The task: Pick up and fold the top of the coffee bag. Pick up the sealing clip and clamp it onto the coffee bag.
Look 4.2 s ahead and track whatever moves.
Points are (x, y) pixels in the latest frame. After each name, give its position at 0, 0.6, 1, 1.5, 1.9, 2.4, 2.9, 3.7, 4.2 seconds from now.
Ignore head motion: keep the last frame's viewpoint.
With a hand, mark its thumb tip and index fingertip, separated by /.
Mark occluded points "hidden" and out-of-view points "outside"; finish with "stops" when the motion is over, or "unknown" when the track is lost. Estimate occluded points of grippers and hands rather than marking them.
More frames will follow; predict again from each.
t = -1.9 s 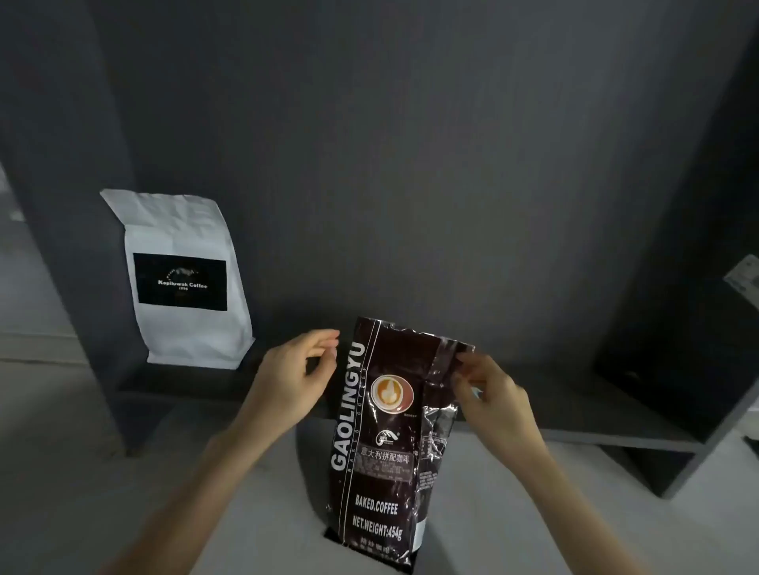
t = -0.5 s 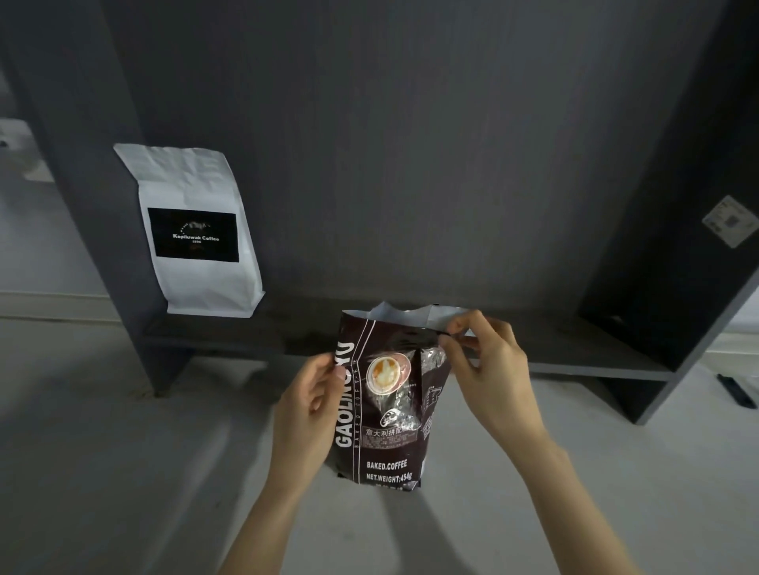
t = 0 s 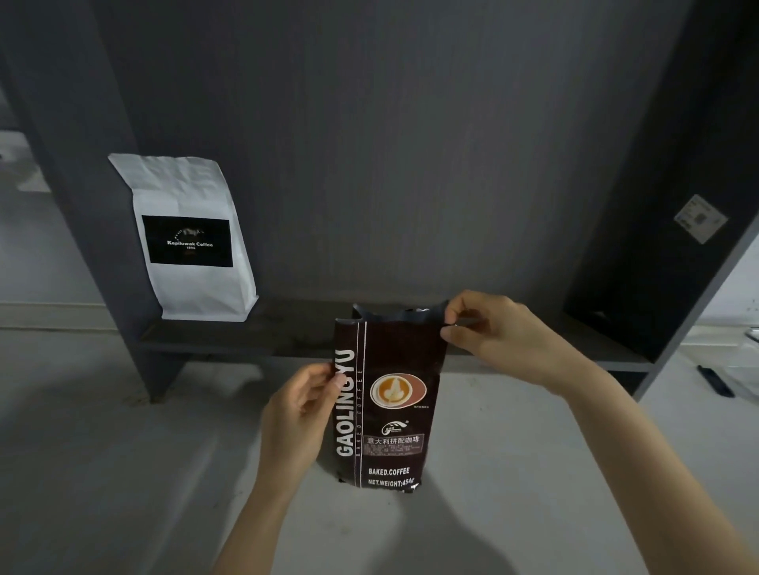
dark brown coffee bag: (387, 401) (397, 406) (399, 411) (391, 437) (392, 435) (393, 433) (392, 426) (395, 424) (408, 404)
left hand: (343, 375)/(345, 373) (357, 387)/(352, 389) (356, 384)/(351, 363) (349, 392)/(355, 387) (333, 384)/(355, 389) (363, 425)/(363, 370) (371, 414)/(367, 390) (359, 396)/(367, 388) (375, 374)/(378, 366)
right hand: (438, 324)/(447, 329) (458, 338)/(460, 339) (444, 372)/(448, 348) (450, 391)/(446, 386) (461, 395)/(438, 390) (431, 426)/(439, 369) (430, 408)/(433, 390) (436, 399)/(439, 388) (448, 379)/(446, 365)

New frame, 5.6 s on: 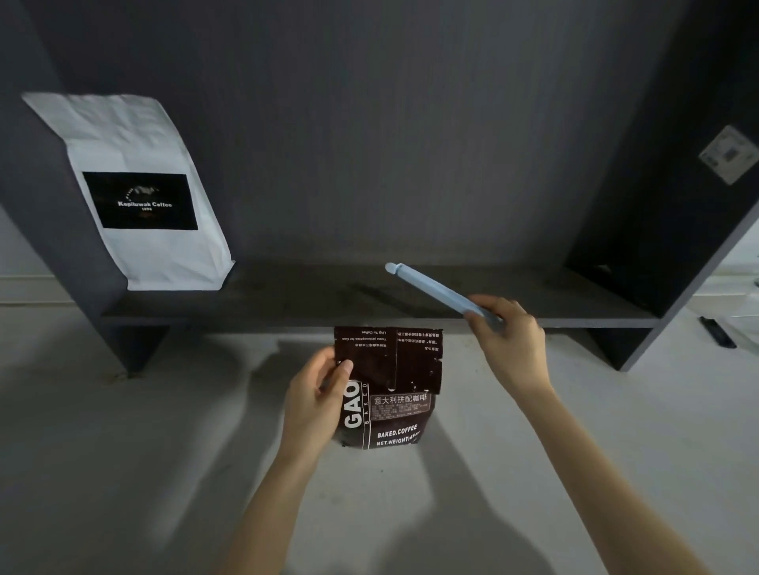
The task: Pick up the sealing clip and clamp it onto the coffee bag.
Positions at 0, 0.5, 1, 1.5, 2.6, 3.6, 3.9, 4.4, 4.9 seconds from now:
dark brown coffee bag: (388, 385) (373, 399) (374, 404) (373, 406) (375, 403) (371, 400) (373, 404) stops
light blue sealing clip: (444, 294) (402, 367) (404, 385) (403, 389) (457, 334) (377, 350) (380, 352) stops
left hand: (348, 361)/(354, 349) (339, 371)/(340, 345) (331, 360)/(350, 359) (327, 356)/(344, 365) (341, 381)/(326, 331) (333, 386)/(319, 331) (333, 387)/(320, 333) (326, 364)/(334, 352) (323, 360)/(327, 350)
right hand: (468, 311)/(468, 295) (439, 381)/(426, 367) (425, 403)/(419, 381) (423, 410)/(410, 392) (518, 349)/(508, 343) (428, 341)/(420, 329) (431, 343)/(423, 331) (433, 349)/(426, 339) (434, 355)/(429, 341)

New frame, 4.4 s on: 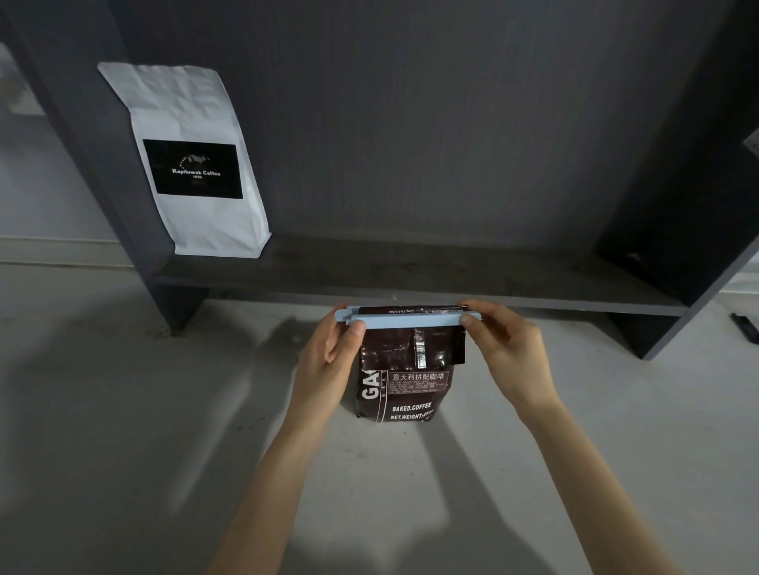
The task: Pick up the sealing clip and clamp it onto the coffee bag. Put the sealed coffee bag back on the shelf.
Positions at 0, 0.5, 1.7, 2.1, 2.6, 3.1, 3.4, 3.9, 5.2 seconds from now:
dark brown coffee bag: (406, 364) (407, 365) (403, 378) (401, 382) (405, 379) (407, 362) (408, 360) (397, 343) (306, 190)
light blue sealing clip: (408, 319) (409, 321) (409, 325) (410, 324) (409, 326) (411, 311) (410, 310) (396, 285) (301, 135)
left hand: (364, 322)/(373, 310) (360, 319)/(364, 311) (363, 325)/(360, 319) (364, 322)/(360, 319) (364, 328)/(365, 316) (374, 373)/(360, 318) (379, 404)/(363, 356) (352, 368)/(346, 345) (267, 206)/(263, 197)
right hand: (464, 317)/(457, 306) (464, 322)/(461, 308) (368, 319)/(371, 304) (373, 318)/(373, 301) (376, 323)/(380, 292) (457, 347)/(468, 318) (445, 383)/(438, 357) (438, 360)/(434, 333) (339, 205)/(341, 194)

